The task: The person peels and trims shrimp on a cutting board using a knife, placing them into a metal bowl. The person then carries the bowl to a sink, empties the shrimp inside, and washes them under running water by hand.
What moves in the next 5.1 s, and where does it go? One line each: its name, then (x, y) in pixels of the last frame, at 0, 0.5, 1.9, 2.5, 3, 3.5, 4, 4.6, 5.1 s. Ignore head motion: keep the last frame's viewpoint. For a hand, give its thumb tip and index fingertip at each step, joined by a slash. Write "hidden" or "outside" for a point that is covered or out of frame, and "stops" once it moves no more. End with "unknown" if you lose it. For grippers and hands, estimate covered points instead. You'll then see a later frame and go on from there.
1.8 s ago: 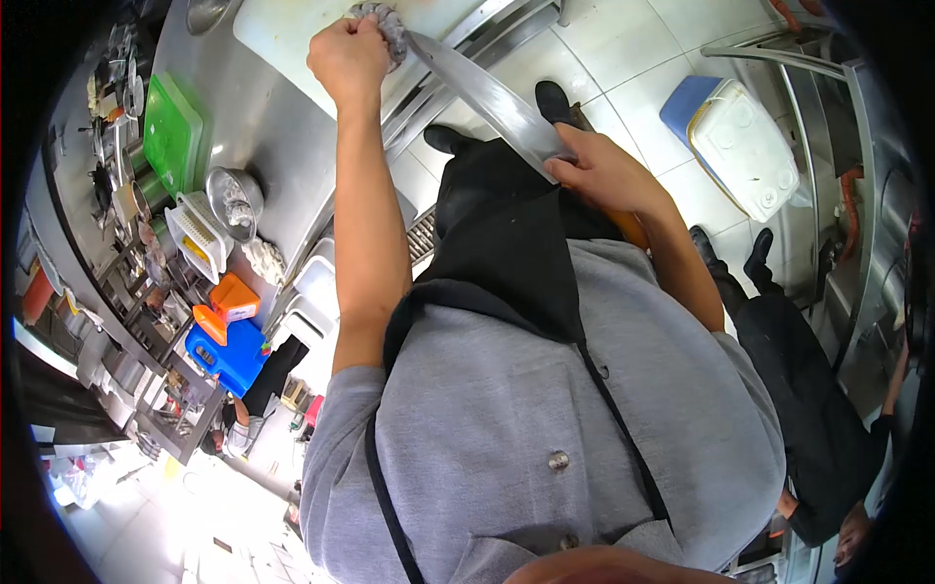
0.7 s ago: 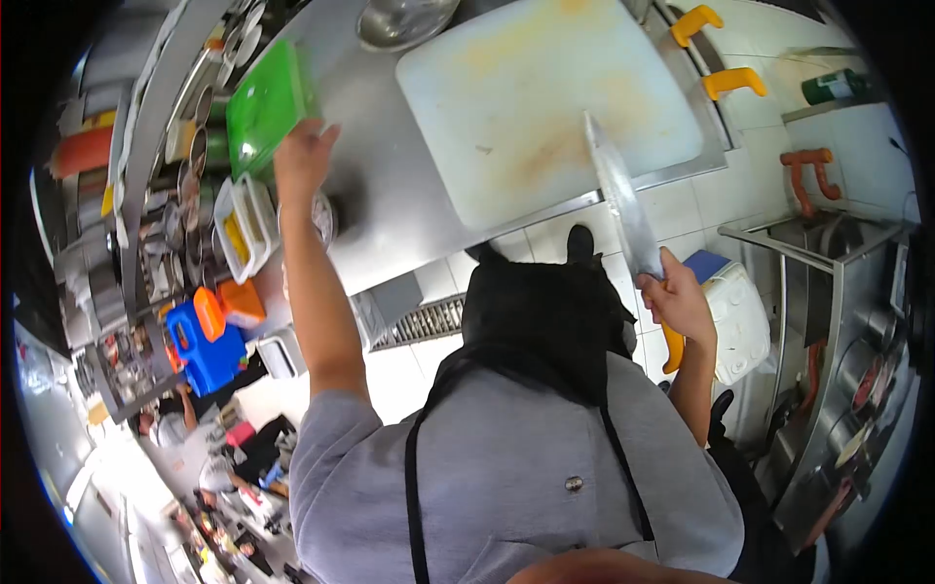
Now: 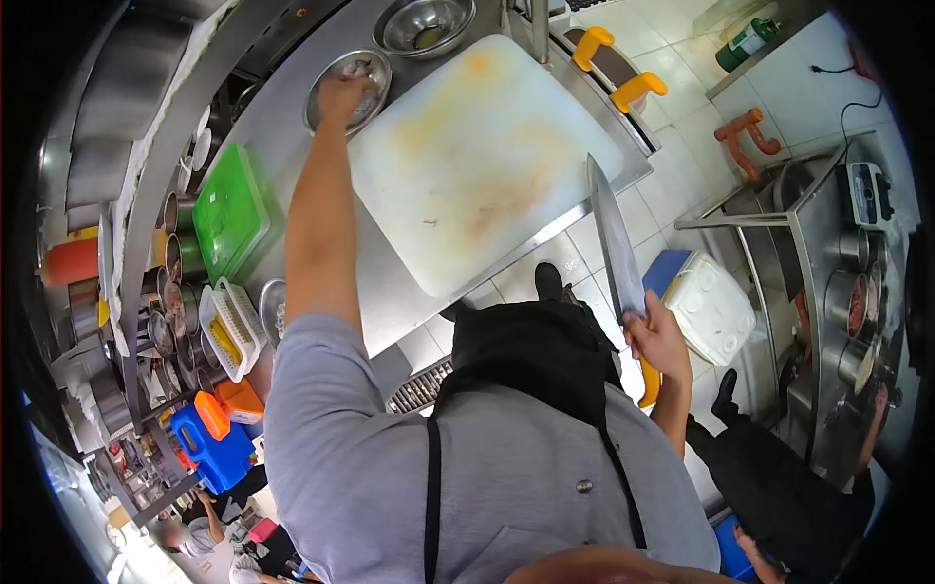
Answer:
large knife with yellow handle: (625, 280) (580, 255) (555, 322) (619, 287) (605, 275) (631, 323) (594, 263) (555, 240) (559, 271)
raw grey shrimp: (358, 76) (510, 191) (500, 213) hidden hidden hidden hidden hidden hidden
raw grey shrimp: hidden (362, 72) (362, 72) (362, 72) (362, 72) (353, 76) (484, 184) (514, 188) (506, 196)
left hand: (365, 83)/(358, 87) (499, 204)/(516, 192) (497, 199)/(487, 210) (449, 223)/(400, 204) (311, 182)/(294, 177) (360, 80)/(355, 78) (492, 171)/(481, 175) (511, 191)/(510, 182) (508, 197)/(501, 194)
right hand: (627, 315)/(636, 316) (597, 288)/(605, 290) (590, 349)/(597, 344) (622, 329)/(618, 322) (610, 304)/(618, 303) (629, 345)/(633, 345) (608, 294)/(611, 293) (580, 270)/(580, 272) (591, 308)/(590, 307)

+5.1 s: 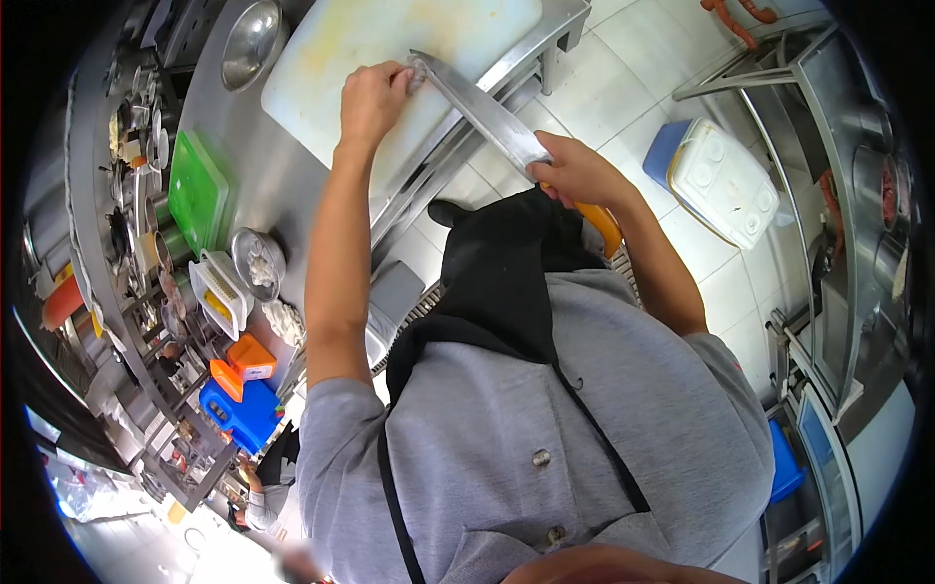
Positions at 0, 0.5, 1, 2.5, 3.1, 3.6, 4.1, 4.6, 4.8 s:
large knife with yellow handle: (519, 145) (531, 195) (536, 192) (394, 19) (413, 36) (413, 36) (413, 36) hidden hidden
round metal bowl: (259, 264) (259, 264) (259, 264) (265, 257) (295, 285) (397, 19) hidden hidden hidden
raw grey shrimp: (416, 74) (412, 93) (414, 92) (300, 224) (324, 121) outside hidden hidden hidden
pile of raw shrimp: (262, 270) (262, 270) (262, 270) (257, 270) (285, 291) outside hidden hidden hidden
left hand: (410, 72)/(405, 73) (404, 88)/(405, 103) (408, 90)/(407, 100) (268, 287)/(267, 287) (297, 325)/(291, 320) (359, 43)/(353, 29) unknown
right hand: (534, 169)/(536, 169) (548, 219)/(555, 217) (551, 217)/(560, 215) (366, 48)/(336, 31) (273, 224)/(269, 209) outside unknown

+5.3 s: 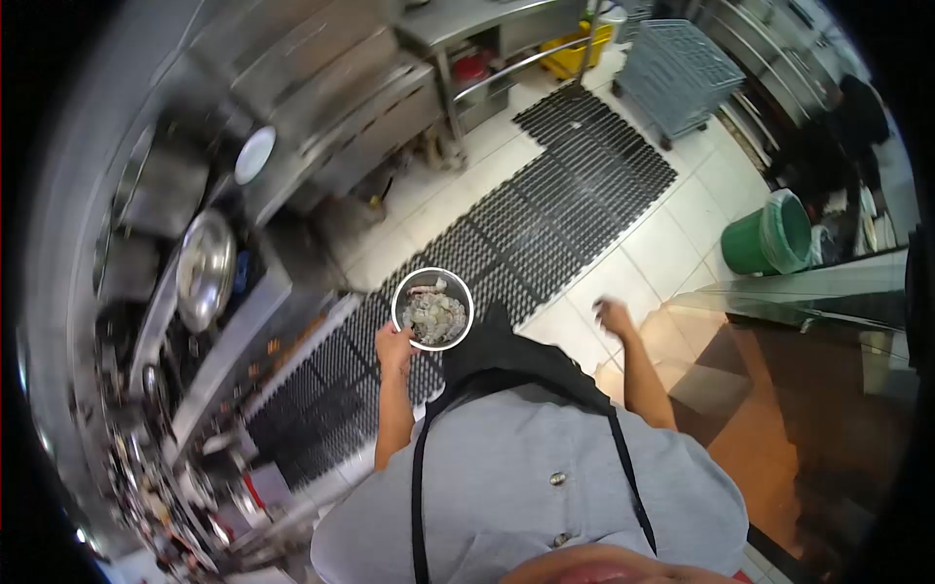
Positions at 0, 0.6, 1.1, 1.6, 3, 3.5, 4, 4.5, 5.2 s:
round metal bowl: (432, 308) (506, 50) (497, 1) (471, 7) outside outside (426, 20) stops
raw grey shrimp: (427, 288) (503, 34) outside hidden hidden hidden hidden hidden hidden
pile of raw shrimp: (434, 315) (499, 84) (493, 30) (489, 42) (498, 45) stops
raw grey shrimp: hidden hidden hidden hidden hidden hidden (481, 33) outside outside
left hand: (410, 331)/(410, 325) (495, 43)/(493, 42) outside outside outside outside (442, 4)/(438, 7) outside outside
right hand: (602, 309)/(594, 306) (624, 213)/(623, 220) outside outside outside (493, 9)/(494, 13) (488, 31)/(487, 31) outside outside

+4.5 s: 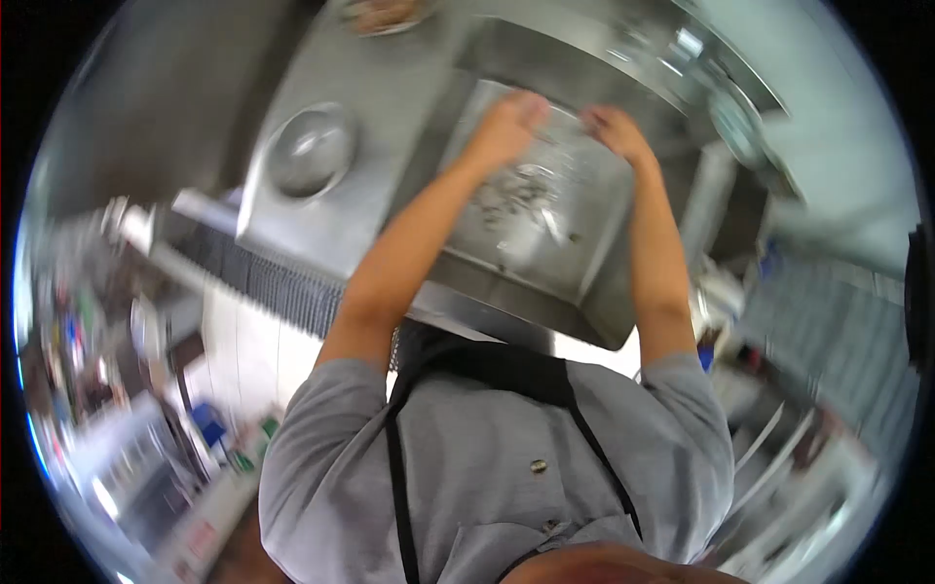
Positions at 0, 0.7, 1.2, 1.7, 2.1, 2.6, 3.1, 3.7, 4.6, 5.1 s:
raw grey shrimp: (589, 121) (592, 122) (617, 104) (600, 88) (595, 84) (613, 102) (611, 113) (614, 118) (609, 95) (604, 87)
left hand: (546, 108)/(541, 103) (589, 101)/(607, 111) (597, 87)/(612, 93) (586, 73)/(602, 80) (580, 67)/(597, 76) (606, 88)/(612, 85) (614, 101)/(620, 99) (614, 106)/(624, 106) (600, 84)/(607, 81) (583, 67)/(600, 71)
right hand: (589, 127)/(583, 119) (597, 116)/(598, 102) (630, 127)/(633, 111) (630, 122)/(635, 123) (624, 119)/(627, 117) (638, 113)/(643, 103) (632, 120)/(634, 117) (635, 114)/(633, 108) (622, 117)/(628, 104) (629, 119)/(635, 119)

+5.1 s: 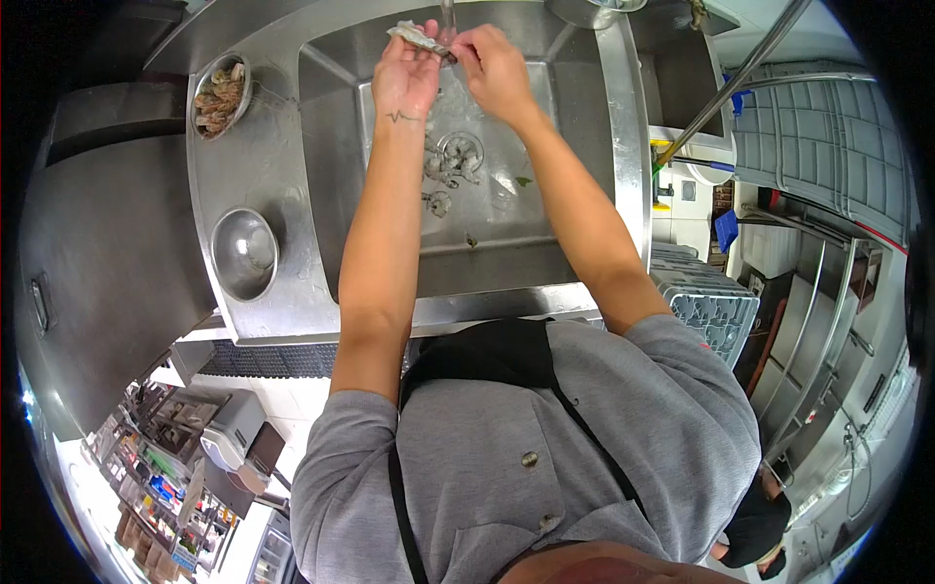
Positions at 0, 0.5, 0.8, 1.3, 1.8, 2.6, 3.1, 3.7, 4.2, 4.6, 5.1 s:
raw grey shrimp: (419, 38) (418, 39) (417, 29) (421, 27) (337, 111) (252, 247) stops
raw grey shrimp: hidden hidden hidden hidden hidden (451, 165) (455, 78) (455, 94) (436, 61) (431, 51) (418, 49)
left hand: (389, 35)/(409, 26) (389, 32)/(402, 27) (397, 22)/(398, 20) (391, 18)/(388, 14) (457, 5)/(461, 2) (274, 201)/(248, 188) (443, 89)/(457, 93) (454, 84)/(457, 83) (432, 60)/(442, 60) (413, 50)/(437, 38) (403, 49)/(423, 35)
right hand: (452, 52)/(458, 48) (458, 48)/(463, 49) (440, 53)/(443, 41) (463, 45)/(460, 54) (490, 105)/(495, 101) (463, 166)/(460, 156) (450, 83)/(459, 72) (461, 91)/(461, 65) (460, 87)/(460, 71) (454, 71)/(459, 69) (448, 67)/(453, 60)

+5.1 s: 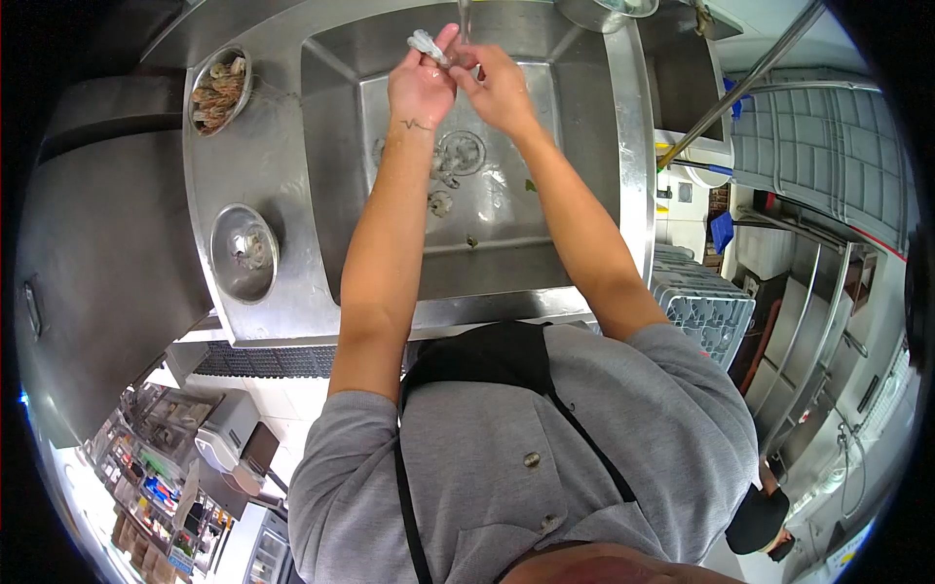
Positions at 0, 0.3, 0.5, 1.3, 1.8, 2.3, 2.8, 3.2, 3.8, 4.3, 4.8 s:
raw grey shrimp: (428, 47) (426, 45) (425, 46) (450, 45) (446, 39) (447, 45) (439, 42) (436, 39) (378, 58) (297, 154) (246, 242)
raw grey shrimp: hidden hidden hidden hidden hidden hidden hidden hidden hidden (434, 166) (455, 81)
left hand: (413, 46)/(434, 33) (412, 42)/(432, 32) (410, 43)/(429, 34) (445, 49)/(454, 51) (449, 43)/(445, 46) (444, 44)/(437, 51) (432, 42)/(447, 42) (426, 41)/(452, 32) (374, 60)/(385, 54) (236, 258)/(227, 255) (425, 123)/(423, 120)
right hand: (459, 67)/(464, 59) (447, 74)/(455, 72) (452, 77)/(461, 75) (459, 45)/(470, 45) (462, 52)/(467, 42) (474, 48)/(479, 47) (456, 65)/(461, 49) (458, 66)/(463, 57) (466, 56)/(463, 58) (435, 174)/(437, 168) (452, 80)/(462, 88)

